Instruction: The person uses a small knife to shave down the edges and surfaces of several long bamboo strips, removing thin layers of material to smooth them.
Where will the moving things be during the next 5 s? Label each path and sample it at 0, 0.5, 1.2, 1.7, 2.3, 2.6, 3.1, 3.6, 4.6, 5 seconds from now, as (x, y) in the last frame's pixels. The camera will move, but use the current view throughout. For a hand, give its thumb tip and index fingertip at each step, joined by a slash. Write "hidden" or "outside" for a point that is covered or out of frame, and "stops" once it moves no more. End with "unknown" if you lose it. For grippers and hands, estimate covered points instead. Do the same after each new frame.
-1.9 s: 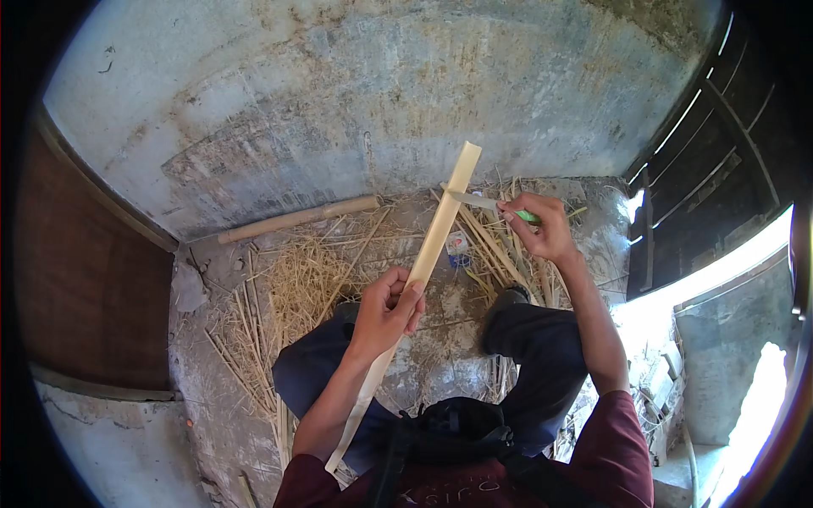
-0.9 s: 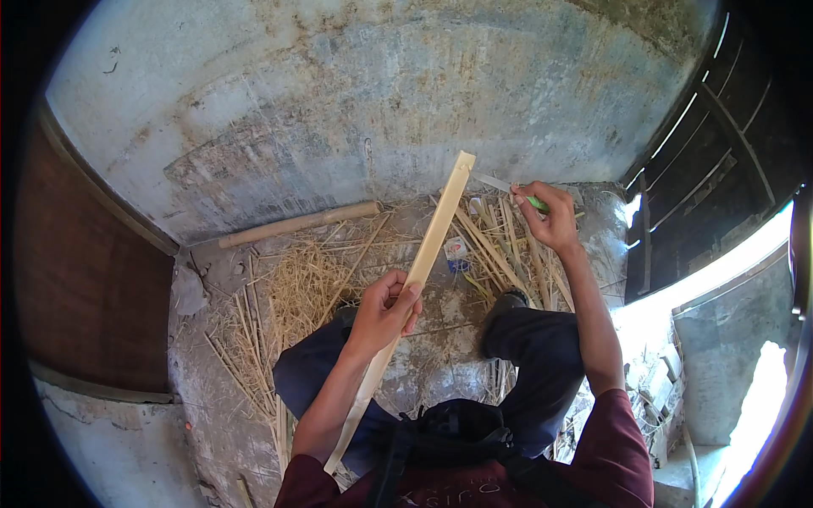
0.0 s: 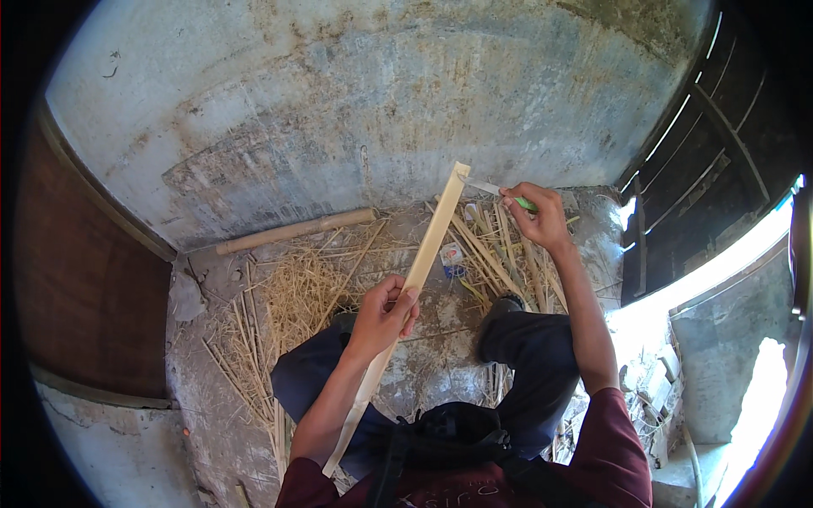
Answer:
small knife with green handle: (500, 192) (486, 203) (465, 220) (449, 237) (460, 213) (483, 189) (436, 234) (436, 224) (475, 186) (492, 184)
left hand: (416, 290)/(416, 297) (411, 292)/(416, 299) (424, 280)/(423, 297) (432, 279)/(424, 292) (433, 279)/(422, 291) (433, 286)/(423, 296) (422, 283)/(412, 291) (423, 279)/(411, 288) (428, 294)/(415, 302) (421, 291)/(409, 293)
right hand: (513, 198)/(513, 195) (539, 188)/(542, 181) (474, 229)/(473, 224) (465, 246)/(456, 235) (471, 220)/(464, 212) (491, 202)/(484, 190) (450, 240)/(441, 232) (452, 230)/(447, 222) (486, 196)/(480, 189) (488, 195)/(487, 196)

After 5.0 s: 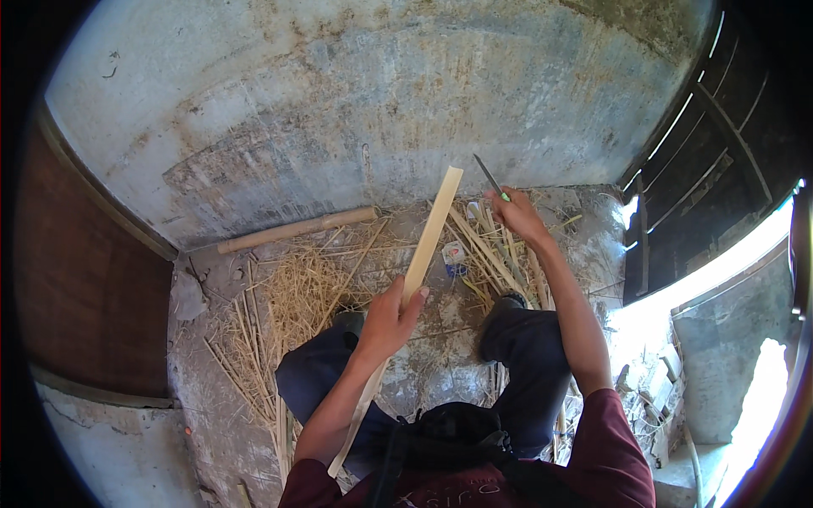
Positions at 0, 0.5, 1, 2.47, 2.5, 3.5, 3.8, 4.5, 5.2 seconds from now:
long flat bamboo strip: (401, 312) (418, 313) (418, 323) (436, 338) (437, 337) (430, 344) (427, 348) (415, 357) (414, 362)
small knife with green handle: (495, 184) (512, 177) (504, 202) (510, 208) (510, 207) (505, 207) (497, 212) (480, 223) (472, 227)
left hand: (423, 293)/(411, 294) (440, 301)/(433, 295) (430, 295)/(432, 301) (449, 321)/(446, 330) (449, 322)/(445, 331) (450, 306)/(454, 313) (451, 296)/(460, 300) (448, 284)/(454, 286) (448, 281)/(460, 302)
right hand: (491, 195)/(490, 196) (480, 198)/(478, 187) (509, 212)/(512, 198) (521, 205)/(512, 206) (521, 205)/(512, 206) (512, 206)/(506, 210) (506, 211)/(499, 217) (484, 225)/(480, 228) (475, 233)/(470, 235)

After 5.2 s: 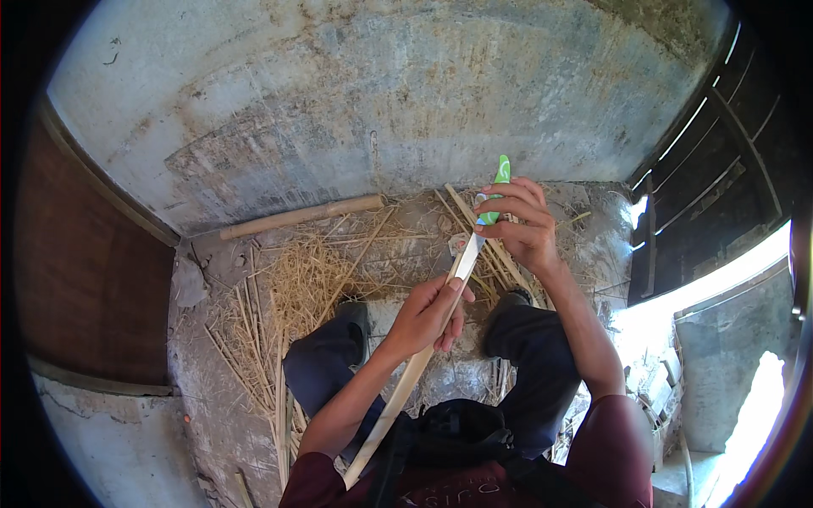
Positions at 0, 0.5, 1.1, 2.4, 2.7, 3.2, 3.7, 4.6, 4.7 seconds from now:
long flat bamboo strip: (419, 362) (419, 363) (417, 365) (418, 365) (418, 365) (413, 367) (413, 367) (416, 357) (428, 345)
small knife with green handle: (484, 224) (482, 226) (479, 228) (479, 227) (480, 228) (477, 222) (477, 221) (464, 223) (482, 210)
left hand: (457, 279)/(468, 300) (454, 280)/(459, 305) (455, 282)/(458, 309) (454, 284)/(458, 309) (454, 283)/(457, 309) (452, 281)/(455, 308) (451, 282)/(455, 306) (447, 283)/(456, 286) (454, 288)/(460, 289)
right hand: (487, 230)/(482, 232) (491, 229)/(481, 233) (485, 232)/(477, 234) (488, 232)/(478, 235) (489, 232)/(479, 235) (489, 226)/(463, 212) (479, 227)/(455, 209) (450, 250)/(457, 256) (463, 233)/(470, 240)

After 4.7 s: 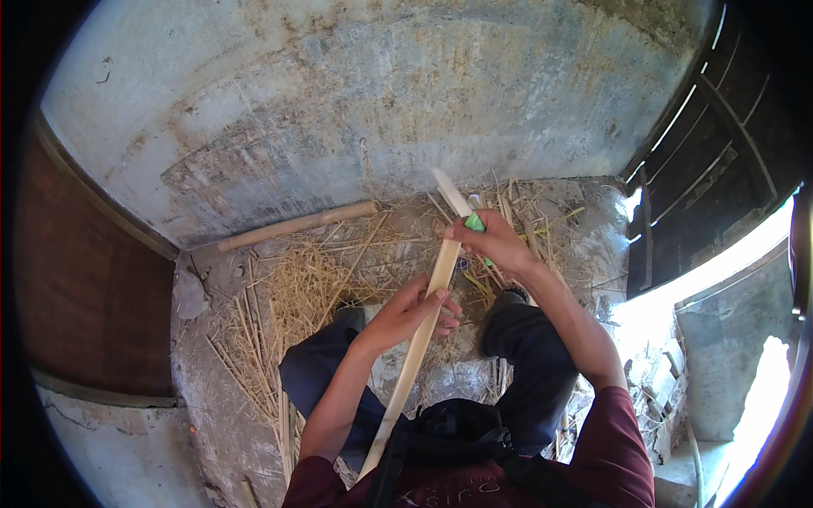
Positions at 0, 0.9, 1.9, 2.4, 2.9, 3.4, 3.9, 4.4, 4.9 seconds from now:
long flat bamboo strip: (418, 345) (430, 306) (446, 259) (394, 166) (370, 211) (416, 223) (546, 197) (528, 162) (452, 119)
small knife with green handle: (465, 211) (524, 176) (613, 169) (624, 190) (483, 205) (538, 179) (595, 189) (620, 151) (502, 209)
left hand: (441, 289)/(448, 289) (437, 290)/(433, 272) (395, 289)/(403, 266) (376, 206)/(382, 191) (353, 210)/(331, 193) (392, 282)/(381, 252) (398, 320)/(374, 267) (395, 263)/(384, 260) (430, 251)/(433, 263)
right hand: (447, 234)/(454, 241) (506, 179)/(505, 194) (603, 153)/(602, 164) (622, 173)/(600, 162) (469, 218)/(473, 195) (513, 192)/(515, 186) (563, 206)/(570, 190) (604, 158)/(609, 133) (495, 204)/(485, 191)

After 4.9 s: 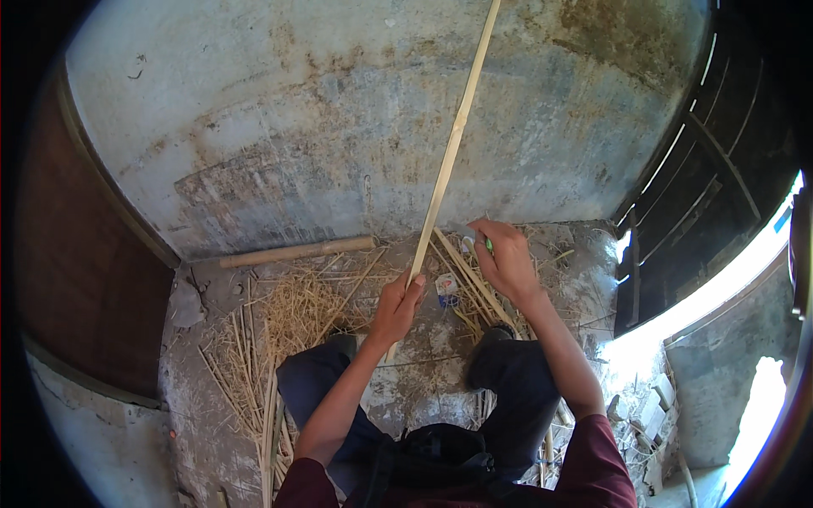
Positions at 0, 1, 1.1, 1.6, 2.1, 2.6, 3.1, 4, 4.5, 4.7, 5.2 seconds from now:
long flat bamboo strip: (448, 163) (453, 181) (450, 181) (451, 183) (479, 183) (493, 167) (464, 204) (402, 301) (408, 299) (409, 298) (410, 292)
small knife with green handle: (486, 241) (455, 251) (451, 253) (470, 227) (472, 227) (484, 225) (486, 248) (426, 388) (417, 399) (414, 399) (421, 366)
left hand: (422, 277)/(424, 288) (447, 298)/(428, 298) (443, 297)/(425, 297) (431, 297)/(421, 300) (448, 313)/(431, 310) (457, 338)/(448, 323) (452, 391)/(444, 384) (407, 463)/(391, 456) (408, 456)/(399, 454) stops
right hand: (481, 237)/(473, 225) (454, 259)/(452, 248) (451, 261)/(447, 251) (453, 236)/(438, 231) (458, 231)/(454, 232) (470, 225)/(467, 224) (476, 267)/(452, 252) (435, 388)/(433, 383) (428, 397)/(431, 394) (427, 396)/(429, 392) (433, 369)/(438, 365)

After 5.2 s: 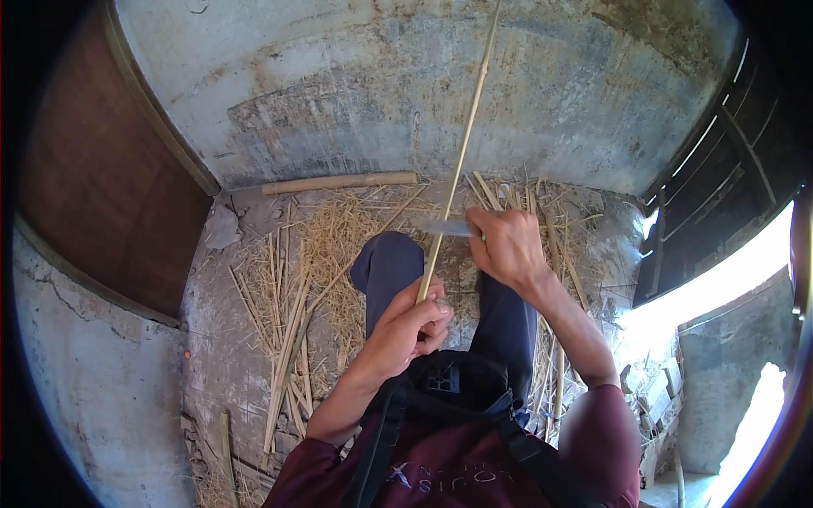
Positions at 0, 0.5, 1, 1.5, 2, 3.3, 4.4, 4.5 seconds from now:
long flat bamboo strip: (465, 140) (463, 134) (465, 125) (452, 117) (456, 112) (452, 116) stops
small knife with green handle: (462, 230) (453, 220) (474, 136) (474, 87) (509, 99) (458, 116) (467, 102) (467, 101)
left hand: (444, 306)/(434, 303) (440, 305)/(430, 302) (438, 303)/(428, 299) (411, 309)/(402, 299) (405, 301)/(414, 292) (401, 277)/(399, 281) (398, 274)/(399, 292) (395, 270)/(398, 287)
right hand: (473, 233)/(477, 231) (465, 218)/(468, 218) (486, 145)/(488, 149) (487, 95)/(490, 101) (502, 99)/(496, 102) (477, 116)/(476, 116) (481, 111)/(479, 109) (480, 111)/(478, 109)

